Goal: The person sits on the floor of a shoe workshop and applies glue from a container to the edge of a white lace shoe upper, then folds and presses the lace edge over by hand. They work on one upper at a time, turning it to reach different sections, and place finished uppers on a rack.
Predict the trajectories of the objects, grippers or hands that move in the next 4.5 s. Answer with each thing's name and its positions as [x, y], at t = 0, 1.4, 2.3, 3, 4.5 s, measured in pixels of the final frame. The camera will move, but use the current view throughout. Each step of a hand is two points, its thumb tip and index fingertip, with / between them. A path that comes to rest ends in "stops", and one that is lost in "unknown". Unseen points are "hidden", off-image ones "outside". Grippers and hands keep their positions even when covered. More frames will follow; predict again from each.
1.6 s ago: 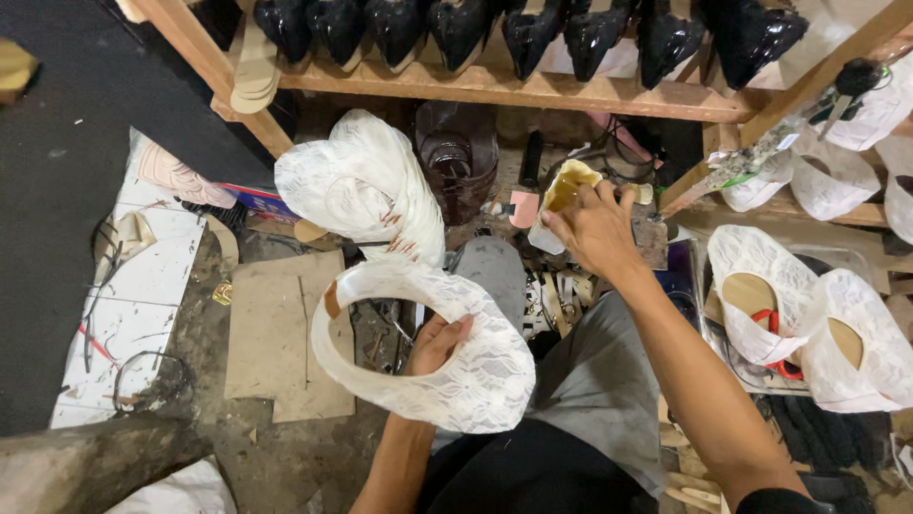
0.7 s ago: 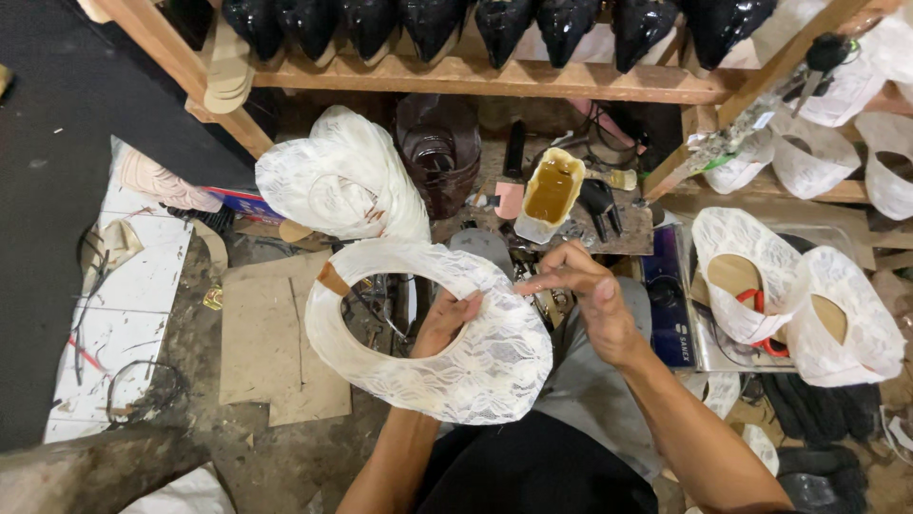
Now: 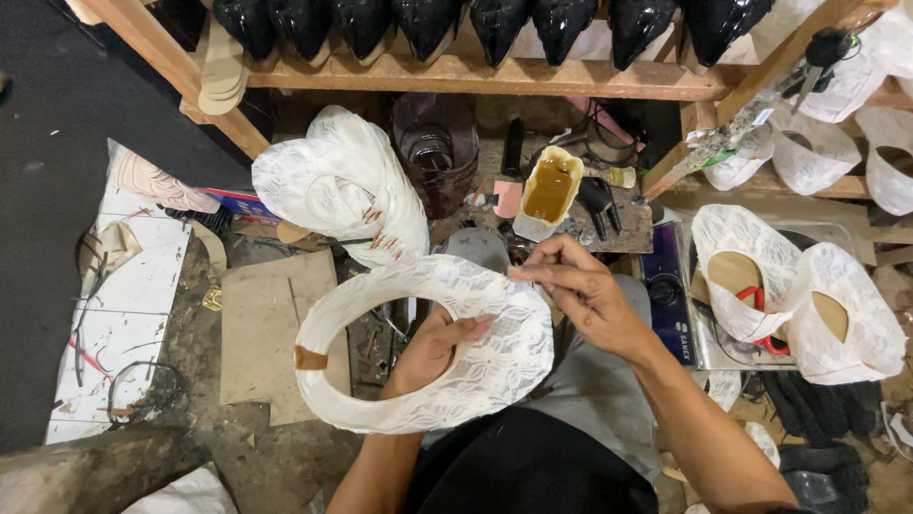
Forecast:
left hand: [482, 323]/[492, 300] [458, 312]/[463, 286] [473, 320]/[489, 298] [447, 304]/[455, 274] [476, 312]/[488, 289]
right hand: [550, 293]/[514, 276] [558, 237]/[539, 214] [596, 271]/[507, 263] [572, 311]/[513, 280] [586, 271]/[504, 263]

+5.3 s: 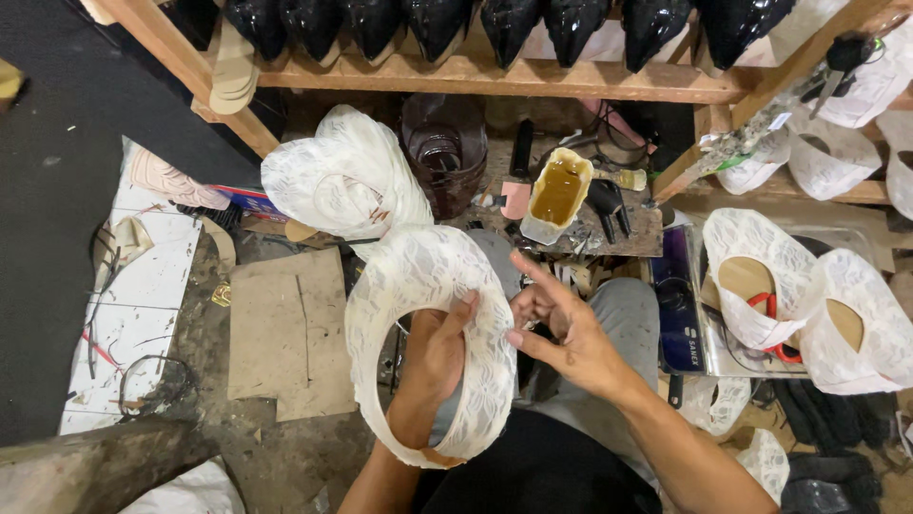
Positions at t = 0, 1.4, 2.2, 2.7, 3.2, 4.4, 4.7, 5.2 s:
white lace shoe upper: [456, 336] [433, 304] [464, 287] [473, 284] [438, 272] [566, 247] [584, 237] [573, 266]
left hand: [471, 299]/[481, 292] [465, 304]/[455, 271] [492, 309]/[498, 286] [487, 298]/[484, 300] [461, 290]/[456, 295] [463, 284]/[492, 268] [479, 278]/[503, 262] [516, 292]/[526, 282]
right hand: [522, 330]/[519, 265] [563, 289]/[528, 268] [592, 299]/[529, 277] [574, 350]/[527, 301] [557, 365]/[524, 328] [584, 351]/[654, 304] [597, 343]/[671, 300] [732, 354]/[781, 300]

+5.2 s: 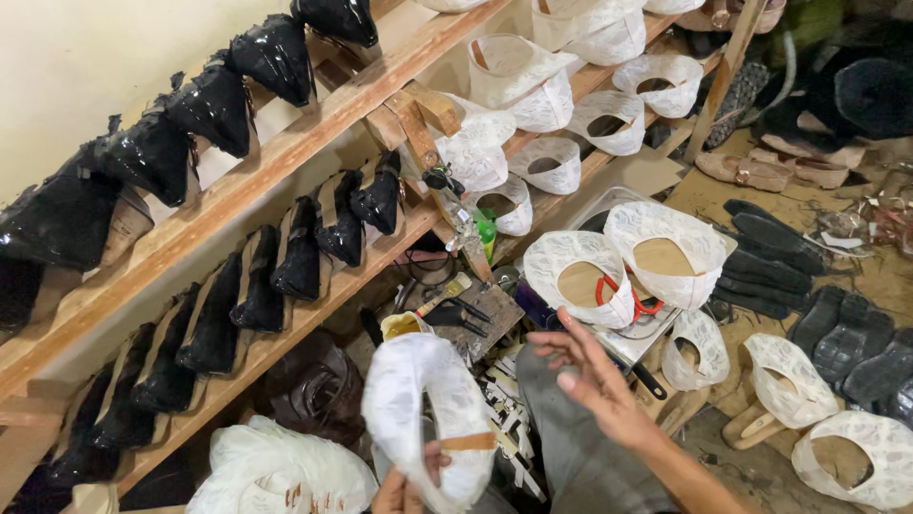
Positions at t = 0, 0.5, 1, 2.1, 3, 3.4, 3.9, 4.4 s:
white lace shoe upper: [425, 414] [511, 458] [561, 233] hidden [393, 150] [393, 150] [393, 150] hidden
white lace shoe upper: [271, 483] [271, 483] [271, 483] [271, 483] [271, 483] [263, 483] [248, 484] [473, 422]
left hand: [430, 454]/[433, 437] [513, 481]/[525, 465] [402, 477]/[399, 457] [389, 499]/[383, 482] [292, 501]/[273, 485] [290, 446]/[286, 459] [209, 483]/[221, 489] outside
right hand: [560, 381]/[558, 312] [550, 483]/[498, 422] [598, 264]/[589, 212] [530, 230]/[527, 196] [520, 410]/[507, 369] [520, 429]/[506, 389] [520, 428]/[507, 391] [495, 421]/[501, 353]

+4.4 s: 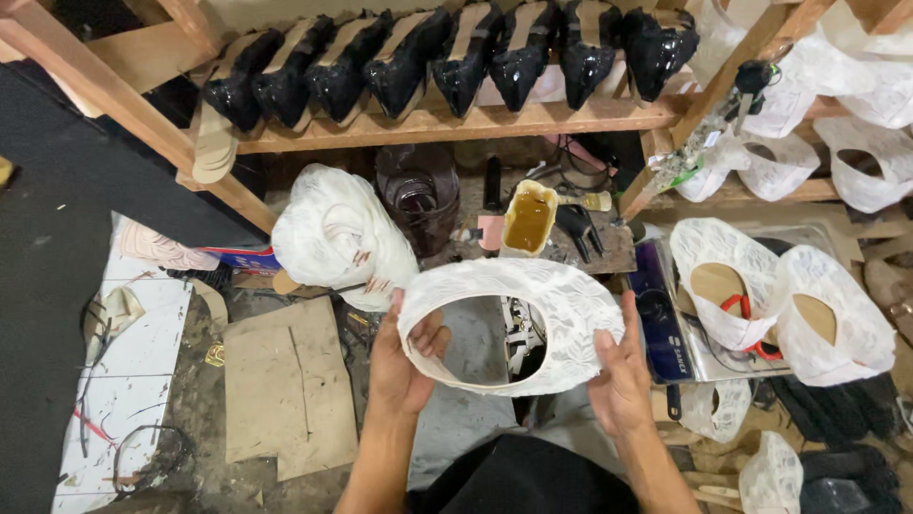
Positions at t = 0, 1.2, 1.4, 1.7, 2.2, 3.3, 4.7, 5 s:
white lace shoe upper: [528, 321] [439, 319] [427, 313] [438, 312] [454, 329] [453, 387] [485, 385] [466, 378]
left hand: [390, 295]/[411, 310] [446, 345]/[457, 336] [443, 346]/[453, 331] [461, 343]/[475, 333] [457, 338]/[460, 321] [434, 333]/[444, 326] [441, 322]/[442, 307] [430, 319]/[429, 298]
right hand: [595, 340]/[628, 291] [496, 255]/[529, 242] [506, 235]/[538, 225] [551, 332]/[500, 299] [556, 369]/[502, 323] [507, 242]/[533, 236] [518, 365]/[487, 334] [528, 251]/[523, 233]

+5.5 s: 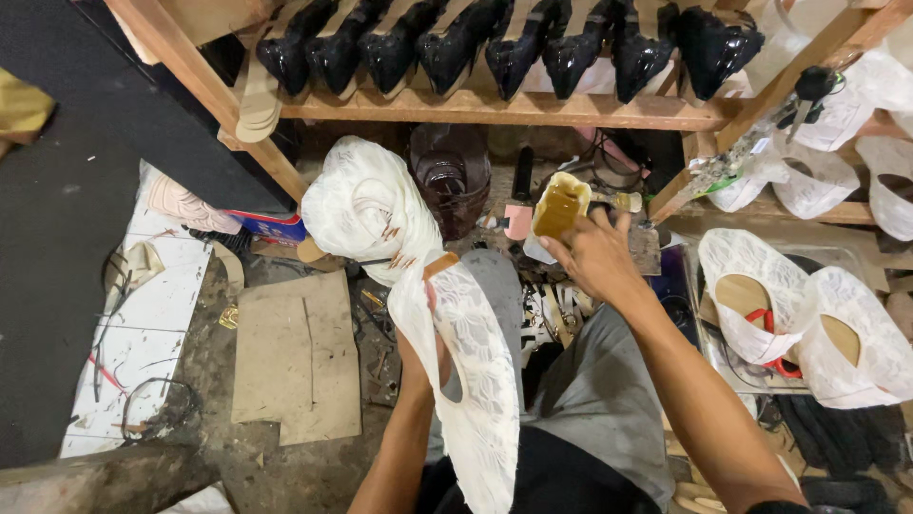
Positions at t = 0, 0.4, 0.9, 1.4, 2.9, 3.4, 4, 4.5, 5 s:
white lace shoe upper: [471, 371] [500, 359] [486, 335] [490, 364] [441, 358] [469, 360] [453, 358] [458, 388] [457, 386]
left hand: [427, 287]/[427, 271] [488, 302]/[470, 267] [461, 286]/[443, 247] [500, 318]/[513, 310] [461, 330]/[468, 323] [491, 336]/[500, 319] [473, 324]/[481, 312] [481, 338]/[488, 317] [478, 340]/[501, 326]
right hand: [541, 244]/[562, 250] [600, 313]/[526, 292] [545, 349]/[542, 296] [561, 321]/[540, 294] [526, 244]/[563, 232] [608, 291]/[528, 294] [628, 320]/[540, 314] [545, 331]/[536, 300] [572, 301]/[530, 285]

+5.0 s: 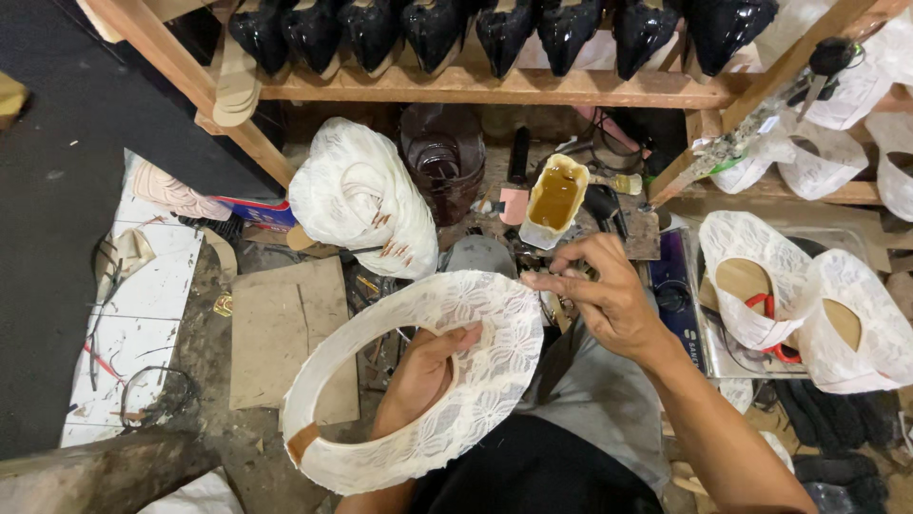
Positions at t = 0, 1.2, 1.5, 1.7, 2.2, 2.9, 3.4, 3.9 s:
white lace shoe upper: [449, 378] [459, 361] [452, 362] [471, 365] [462, 367] [453, 344] [443, 338] [456, 341]
left hand: [471, 331]/[495, 316] [448, 324]/[458, 301] [443, 326]/[452, 296] [470, 329]/[484, 306] [460, 325]/[476, 300] [461, 333]/[469, 325] [463, 323]/[473, 326] [477, 317]/[480, 346]
right hand: [568, 291]/[524, 275] [522, 220]/[549, 200] [555, 231]/[551, 251] [624, 266]/[528, 263] [603, 294]/[528, 267] [542, 229]/[542, 214] [544, 228]/[552, 238] [584, 329]/[516, 304]

